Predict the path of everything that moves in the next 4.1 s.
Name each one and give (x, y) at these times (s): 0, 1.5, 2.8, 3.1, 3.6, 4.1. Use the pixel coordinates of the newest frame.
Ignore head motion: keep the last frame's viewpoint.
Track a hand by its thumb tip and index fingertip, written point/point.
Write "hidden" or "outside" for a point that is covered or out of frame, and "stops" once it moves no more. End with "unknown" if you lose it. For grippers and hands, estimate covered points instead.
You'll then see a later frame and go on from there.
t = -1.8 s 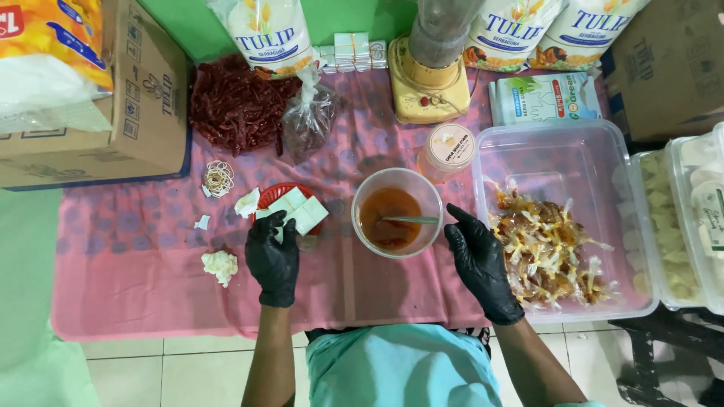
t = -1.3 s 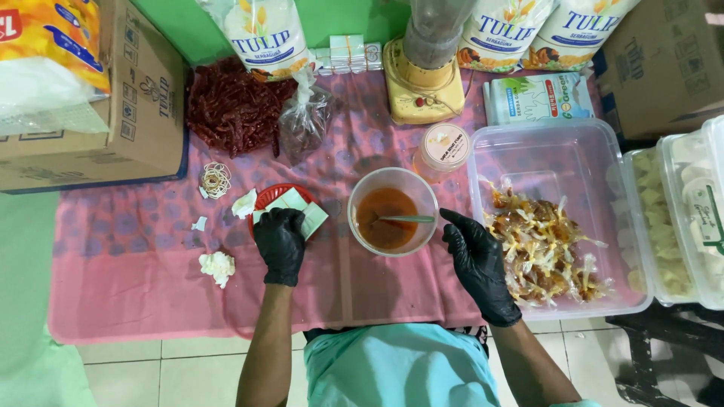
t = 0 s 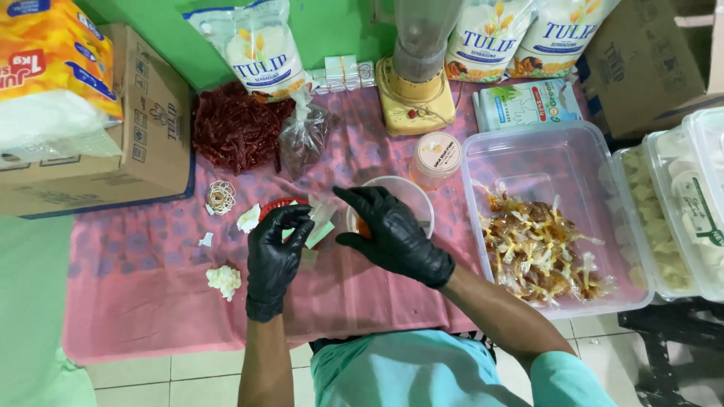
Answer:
small clear plastic bag: (319, 215) (384, 210) (391, 204) (393, 206) (383, 191) (390, 213)
left hand: (316, 221)/(308, 206) (376, 216)/(369, 219) (389, 218)/(382, 201) (378, 223)/(375, 217) (384, 198)/(377, 215) (407, 223)/(395, 233)
right hand: (336, 238)/(338, 191) (401, 168)/(397, 173) (400, 161)/(392, 161) (417, 151)/(408, 152) (404, 227)/(420, 195) (409, 202)/(405, 199)

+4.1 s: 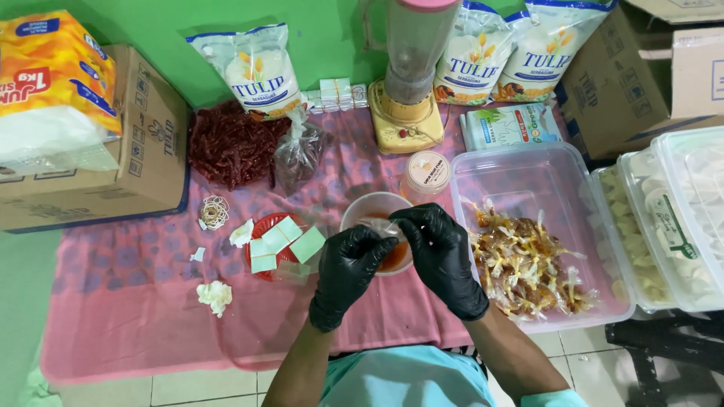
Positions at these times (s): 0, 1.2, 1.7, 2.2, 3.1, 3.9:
small clear plastic bag: (382, 228) (388, 228) (386, 239) (387, 248) (384, 245) (383, 235)
left hand: (399, 239)/(387, 248) (393, 242)/(386, 247) (383, 245)/(378, 240) (398, 259)/(382, 235) (390, 254)/(381, 241) (388, 250)/(382, 253)
right hand: (401, 218)/(397, 215) (400, 232)/(404, 220) (401, 233)/(395, 233) (402, 239)/(392, 241) (396, 243)/(387, 254) (401, 240)/(403, 220)

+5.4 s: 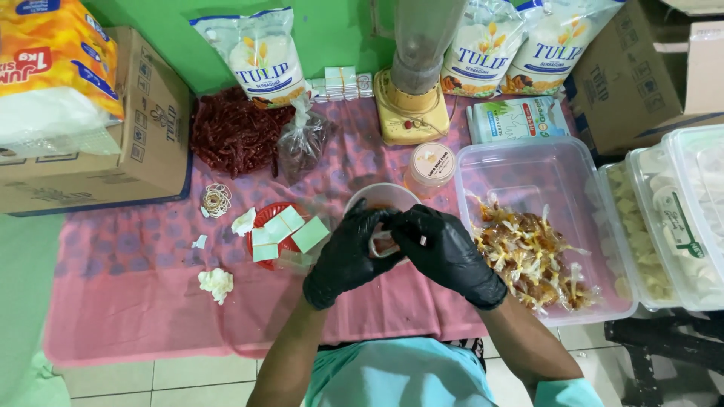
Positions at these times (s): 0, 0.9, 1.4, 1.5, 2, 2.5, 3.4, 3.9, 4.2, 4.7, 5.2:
green plastic spoon: hidden (396, 230) (387, 233) (386, 233) (382, 234) (381, 228) (405, 220) (387, 222) (388, 220) (394, 224) (387, 215)
small clear plastic bag: (384, 241) (361, 231) (352, 229) (353, 228) (356, 228) (325, 222) (366, 229) (370, 227) (364, 228) (356, 229) (354, 231)
left hand: (404, 255)/(393, 211) (382, 229)/(370, 224) (367, 216)/(357, 217) (366, 215)/(357, 215) (369, 213)/(356, 209) (351, 213)/(338, 207) (377, 226)/(366, 218) (383, 225)/(368, 216) (378, 222)/(363, 215) (374, 220)/(359, 213) (371, 221)/(358, 216)
right hand: (397, 231)/(393, 220) (411, 220)/(404, 208) (391, 213)/(389, 202) (391, 210)/(390, 198) (386, 232)/(384, 215) (399, 226)/(398, 218) (427, 218)/(429, 210) (406, 246)/(409, 228) (425, 230)/(417, 217) (397, 215)/(399, 209) (399, 209)/(403, 198)

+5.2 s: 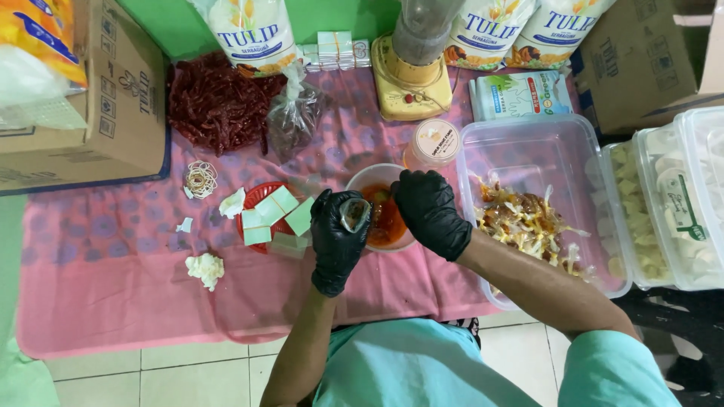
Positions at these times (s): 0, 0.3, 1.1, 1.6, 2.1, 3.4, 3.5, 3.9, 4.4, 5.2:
green plastic spoon: (386, 197) (386, 203) (386, 199) (385, 197) (384, 196) (379, 218) (384, 217) (407, 210) (403, 210) (408, 200)
small clear plastic bag: (355, 215) (356, 214) (357, 213) (359, 214) (359, 215) (325, 214) (325, 214) (346, 213) (364, 214) (355, 210)
left hand: (373, 204)/(359, 199) (374, 205)/(360, 200) (374, 205)/(362, 201) (378, 208)/(364, 199) (377, 207)/(365, 200) (348, 196)/(335, 192) (349, 197)/(335, 193) (363, 199)/(351, 196) (381, 207)/(367, 200) (370, 202)/(358, 196)
right hand: (399, 190)/(403, 179) (393, 203)/(398, 187) (397, 196)/(395, 179) (397, 198)/(399, 184) (391, 187)/(396, 174) (405, 214)/(404, 219) (412, 212)/(407, 215) (435, 207)/(434, 210) (437, 209)/(440, 210) (445, 207)/(437, 194)

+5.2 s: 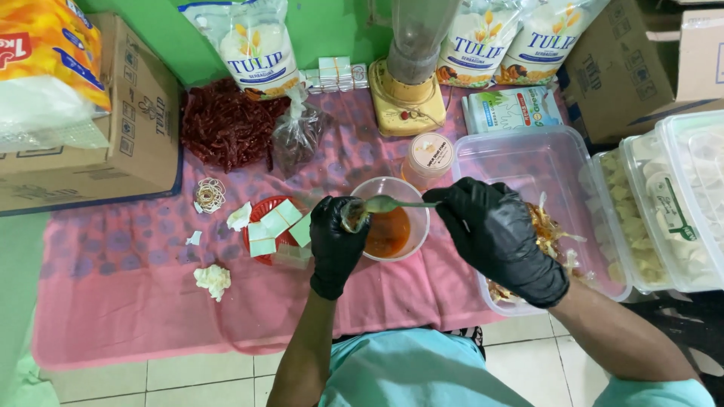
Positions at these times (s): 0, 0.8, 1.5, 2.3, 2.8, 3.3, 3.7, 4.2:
green plastic spoon: (403, 205) (373, 214) (381, 228) (411, 216) (394, 220) (392, 212) (388, 225) hidden
small clear plastic bag: (354, 217) (337, 217) (321, 222) (358, 222) (371, 222) (365, 219) (353, 215) (380, 228)
left hand: (369, 210)/(357, 204) (357, 191)/(354, 183) (339, 199)/(340, 198) (375, 218)/(362, 208) (384, 220)/(369, 206) (381, 218)/(368, 205) (376, 211)/(366, 201) (401, 229)/(375, 187)
right hand: (438, 210)/(430, 199) (379, 211)/(379, 198) (404, 225)/(403, 218) (440, 212)/(442, 211) (427, 227)/(434, 225) (428, 215)/(423, 208) (404, 216)/(408, 213) (385, 238)/(380, 204)

